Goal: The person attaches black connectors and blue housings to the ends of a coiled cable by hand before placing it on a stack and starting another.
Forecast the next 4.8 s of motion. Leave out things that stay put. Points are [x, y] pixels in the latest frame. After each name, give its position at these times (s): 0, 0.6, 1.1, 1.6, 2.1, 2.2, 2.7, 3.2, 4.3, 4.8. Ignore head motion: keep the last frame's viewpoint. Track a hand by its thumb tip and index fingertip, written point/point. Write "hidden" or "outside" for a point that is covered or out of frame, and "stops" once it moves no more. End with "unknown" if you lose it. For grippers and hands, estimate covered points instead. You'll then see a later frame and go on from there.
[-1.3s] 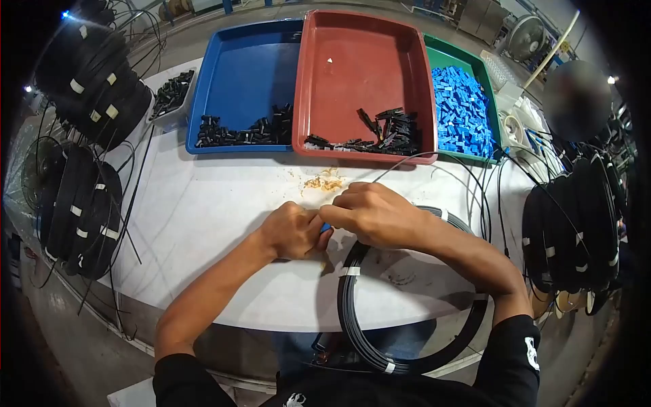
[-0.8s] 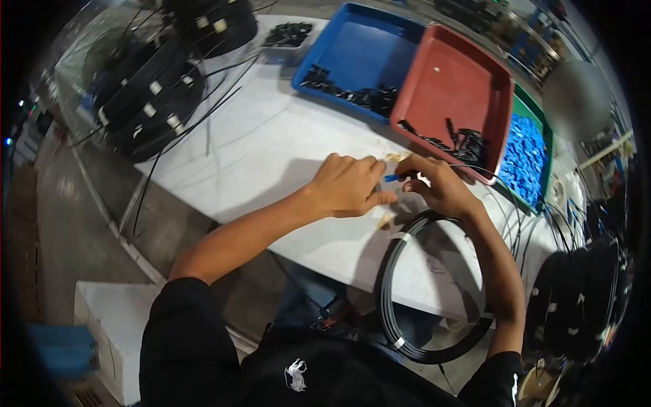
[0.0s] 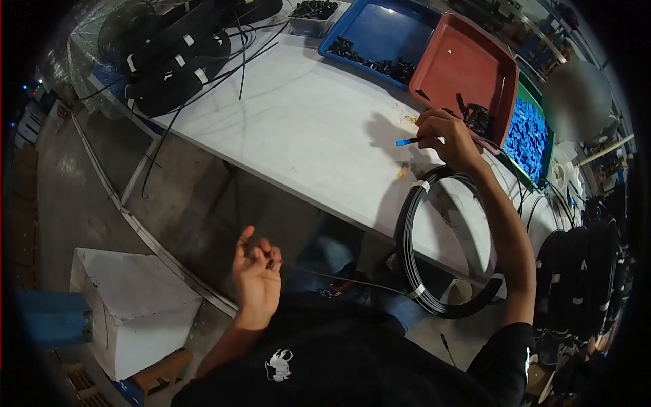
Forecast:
coiled black cable with white tape: [450, 241] [452, 253] [448, 253] [472, 245] [468, 269] [471, 282] [586, 201] hidden [618, 272] [615, 278]
left hand: [258, 247]/[252, 227] [363, 183]/[357, 168] [433, 213]/[421, 139] [428, 215]/[431, 165] [422, 190]/[405, 159] [379, 164]/[377, 145] [184, 148]/[227, 87] [385, 84]/[456, 96] [623, 205]/[620, 205] [614, 230]/[612, 228]
right hand: [421, 146]/[420, 136] [433, 144]/[431, 140] [427, 142]/[423, 137] [453, 343]/[465, 277] [460, 321]/[462, 316] [472, 330]/[474, 324] unknown

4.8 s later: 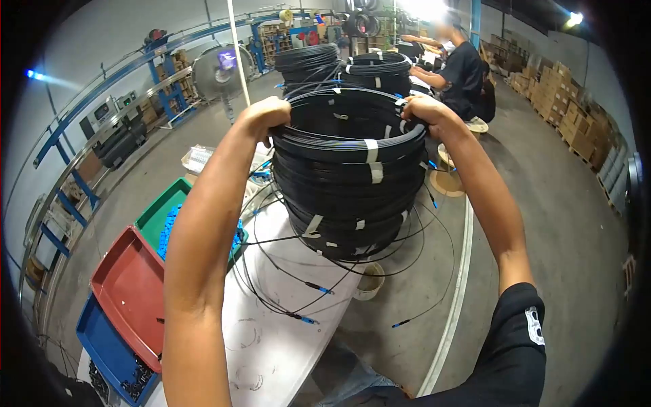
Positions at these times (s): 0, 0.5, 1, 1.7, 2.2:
coiled black cable with white tape: [348, 124] [354, 124] [348, 128] [330, 178] outside
left hand: [287, 125]/[285, 130] [294, 121]/[284, 124] [222, 109]/[216, 143] [161, 187]/[168, 185] outside
right hand: [400, 114]/[400, 113] [399, 97]/[399, 107] [462, 128]/[463, 122] [398, 192]/[408, 184] outside

